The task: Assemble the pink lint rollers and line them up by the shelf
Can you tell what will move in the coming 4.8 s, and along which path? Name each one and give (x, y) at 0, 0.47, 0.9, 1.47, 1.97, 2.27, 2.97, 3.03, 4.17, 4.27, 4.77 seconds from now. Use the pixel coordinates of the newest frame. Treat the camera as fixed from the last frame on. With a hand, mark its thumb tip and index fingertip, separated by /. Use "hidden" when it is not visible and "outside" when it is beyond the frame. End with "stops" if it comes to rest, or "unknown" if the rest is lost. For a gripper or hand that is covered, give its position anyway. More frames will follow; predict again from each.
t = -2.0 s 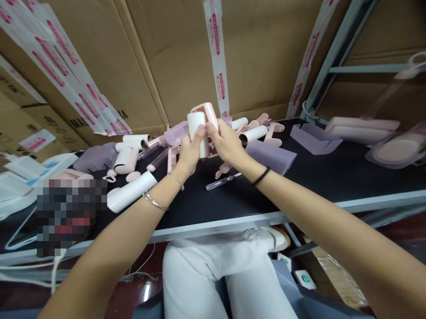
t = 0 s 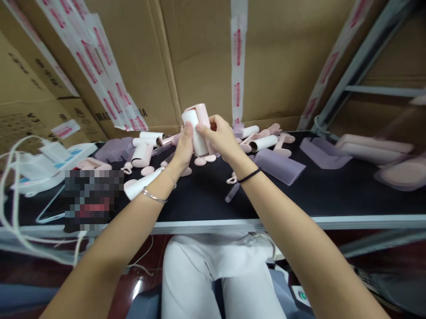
pink lint roller head with white roll: (198, 127) (279, 122) (203, 133) (196, 132) (190, 131) (193, 133) (196, 135) (196, 135) (227, 130) (232, 128) (233, 142)
translucent handle with pink heart loop: (235, 175) (235, 175) (235, 175) (235, 175) (232, 126) (245, 115) (241, 121) (240, 121) (267, 103) (273, 99) (252, 107)
left hand: (188, 117)/(201, 122) (224, 138)/(224, 134) (211, 127)/(208, 130) unknown
right hand: (198, 122)/(201, 123) (279, 113)/(276, 117) (259, 125)/(262, 122) (239, 154)/(227, 157) (230, 141)/(227, 135) (230, 112)/(235, 113) (231, 119)/(238, 119) (231, 120)/(238, 119) (236, 117)/(241, 121) (238, 118)/(246, 118) (233, 135)/(239, 130)

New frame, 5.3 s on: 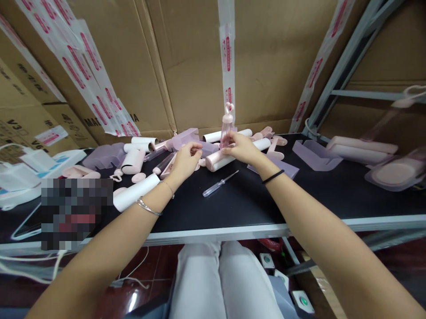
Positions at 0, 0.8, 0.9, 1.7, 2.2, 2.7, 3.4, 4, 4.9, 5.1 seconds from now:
pink lint roller head with white roll: (220, 159) (220, 159) (221, 160) (223, 160) (224, 162) (226, 164) (228, 157) stops
left hand: (201, 153)/(203, 149) (201, 154)/(202, 152) (202, 154)/(203, 152) (198, 153)/(202, 151) (196, 157)/(201, 154) (203, 168)/(203, 165) (206, 169)/(202, 168) (203, 160)/(206, 159) (192, 160)/(196, 158) (195, 162)/(199, 162)
right hand: (223, 151)/(221, 145) (219, 148)/(223, 145) (219, 149)/(222, 147) (220, 152)/(222, 148) (222, 153)/(223, 146) (226, 154)/(225, 151) (224, 147)/(229, 143) (223, 156)/(229, 154) (224, 146)/(229, 151) (226, 143)/(230, 146)

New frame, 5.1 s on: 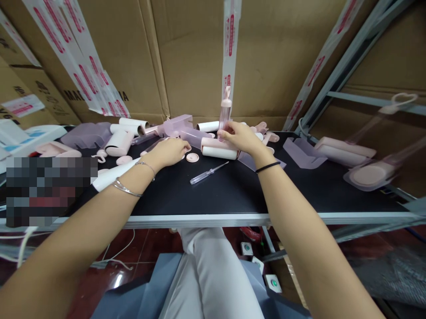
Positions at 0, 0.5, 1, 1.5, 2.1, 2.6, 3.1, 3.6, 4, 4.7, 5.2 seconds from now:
pink lint roller head with white roll: (219, 149) (222, 131) (230, 126) (205, 132) (363, 111) (346, 121) (281, 134) (265, 140) (291, 151) (321, 158) (319, 162)
translucent handle with pink heart loop: (226, 111) (248, 93) (244, 96) (236, 86) outside outside (410, 120) (374, 119) outside (364, 121) (353, 129)
translucent purple roller cover: (248, 160) (248, 160) (248, 160) (248, 160) (268, 164) (257, 152) (244, 137) (242, 141) (273, 154) (314, 160) (315, 166)
white adhesive roll: (255, 138) (255, 138) (255, 138) (255, 138) (255, 138) (255, 138) (255, 138) (255, 138) (255, 138) (255, 138) (243, 141)
left hand: (186, 150)/(189, 150) (189, 150)/(190, 152) (204, 136)/(208, 130) (199, 127)/(197, 125) (257, 168)/(272, 151) unknown
right hand: (218, 133)/(222, 137) (229, 109)/(233, 116) (237, 102)/(232, 110) (210, 116)/(211, 121) (410, 96)/(389, 110) (380, 104)/(344, 121) (305, 117)/(295, 130) (282, 124)/(276, 131) (304, 133)/(297, 141) (329, 142)/(357, 129) (254, 141)/(243, 132)

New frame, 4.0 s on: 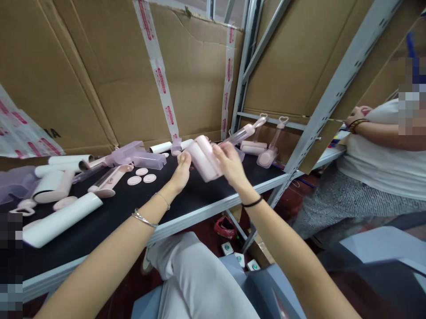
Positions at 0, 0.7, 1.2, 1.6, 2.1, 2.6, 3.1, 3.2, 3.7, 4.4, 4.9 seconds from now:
pink lint roller head with white roll: (206, 158) (239, 156) (236, 159) stops
translucent purple roller cover: (201, 161) (237, 158) (234, 162) stops
translucent purple roller cover: (239, 154) (239, 154) (239, 154) (239, 154) (239, 154) (239, 154) (214, 158) (210, 147) (127, 151) (154, 160) (121, 171)
white adhesive roll: (195, 153) (195, 153) (190, 156) (186, 159) (181, 162) (185, 163) (187, 162) (187, 162) (187, 162) (187, 162) (180, 166)
right hand: (216, 145)/(217, 150) (242, 145)/(252, 136) (200, 154)/(191, 149) (194, 161)/(184, 159) (180, 158)/(180, 146) (188, 168)/(185, 152) (211, 154)/(207, 153) (214, 141)/(208, 139) (170, 166)/(159, 170) (192, 138)/(186, 142) (172, 170)/(170, 167)

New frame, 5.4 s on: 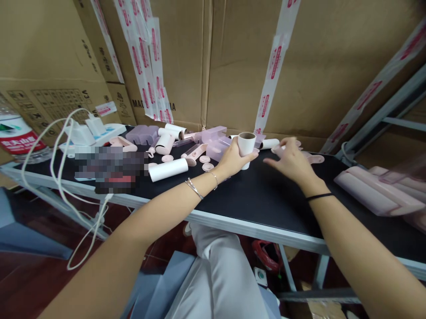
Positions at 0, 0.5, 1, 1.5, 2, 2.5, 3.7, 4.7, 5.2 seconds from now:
white adhesive roll: (246, 149) (252, 148) (250, 139) (224, 131) (204, 122) (208, 125) (239, 136) (250, 132) (241, 136)
pink roller frame: (282, 152) (272, 151) (264, 143) (271, 148) (293, 184) stops
round pink end cap: (208, 167) (208, 167) (208, 167) (208, 167) (208, 167) (233, 146) hidden (278, 127) (268, 131)
round pink end cap: (204, 159) (204, 159) (204, 159) hidden hidden hidden hidden (230, 137) (225, 140)
left hand: (257, 154)/(247, 140) (267, 150)/(260, 134) (264, 147)/(255, 130) (231, 120)/(229, 128) (203, 113)/(208, 117) (212, 115)/(211, 121) (241, 149)/(238, 127) (231, 143)/(233, 136) (216, 121)/(232, 127)
right hand: (263, 155)/(277, 147) (270, 127)/(269, 130) (281, 117)/(261, 121) (268, 138)/(275, 134) (224, 153)/(220, 155) (231, 149)/(226, 144) (233, 139)/(238, 118) (253, 127)/(270, 120) (245, 130)/(261, 126)

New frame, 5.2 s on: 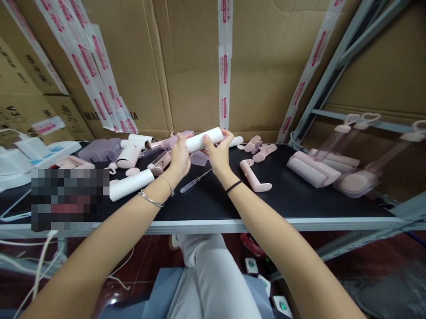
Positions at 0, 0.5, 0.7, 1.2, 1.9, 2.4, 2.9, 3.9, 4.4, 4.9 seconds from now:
white adhesive roll: (204, 140) (203, 138) (213, 132) (225, 167) (230, 182) (213, 170) (213, 173) (213, 178) (160, 182) (165, 181)
pink roller frame: (254, 177) (254, 177) (254, 177) (251, 168) (251, 188) (228, 172) (227, 175) (225, 179) (164, 182) (169, 179)
round pink end cap: (222, 134) (220, 131) (223, 120) (227, 153) hidden hidden hidden hidden hidden hidden
left hand: (176, 129)/(194, 132) (176, 127)/(192, 127) (212, 143)/(208, 136) (231, 172)/(229, 152) (243, 189)/(237, 173) (220, 168)/(218, 167) (215, 162)/(217, 173) (213, 169)/(218, 174) (142, 172)/(171, 172) (146, 170)/(173, 172)
right hand: (205, 135)/(219, 129) (203, 134)/(218, 125) (207, 131)/(216, 118) (254, 175)/(252, 169) (240, 180)/(235, 177) (224, 170)/(225, 176) (218, 176)/(221, 181) (228, 177)/(222, 184) (204, 195)/(194, 181) (198, 190)/(198, 180)

